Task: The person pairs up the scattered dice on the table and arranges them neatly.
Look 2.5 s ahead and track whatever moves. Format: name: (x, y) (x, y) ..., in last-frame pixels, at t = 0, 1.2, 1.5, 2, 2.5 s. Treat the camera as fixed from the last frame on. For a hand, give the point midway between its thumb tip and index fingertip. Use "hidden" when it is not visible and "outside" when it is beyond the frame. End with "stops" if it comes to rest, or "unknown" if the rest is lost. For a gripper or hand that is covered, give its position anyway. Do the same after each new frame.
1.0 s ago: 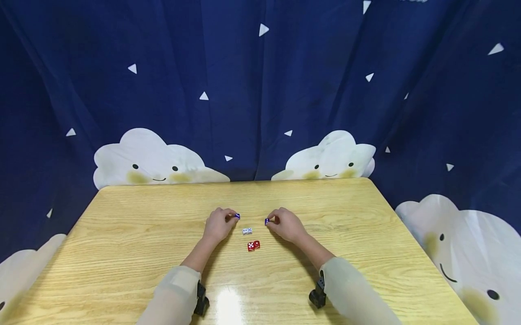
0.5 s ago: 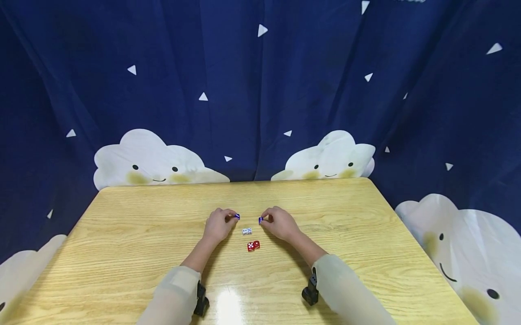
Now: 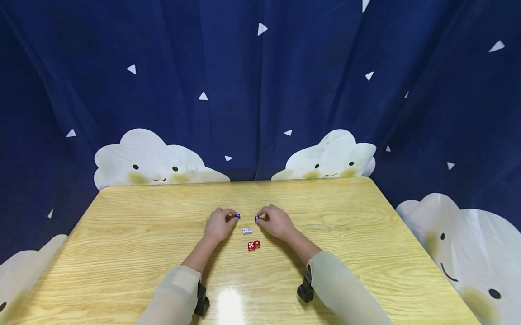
blue die: (256, 218) (247, 215) (246, 216) stops
right hand: (259, 219) (251, 216) stops

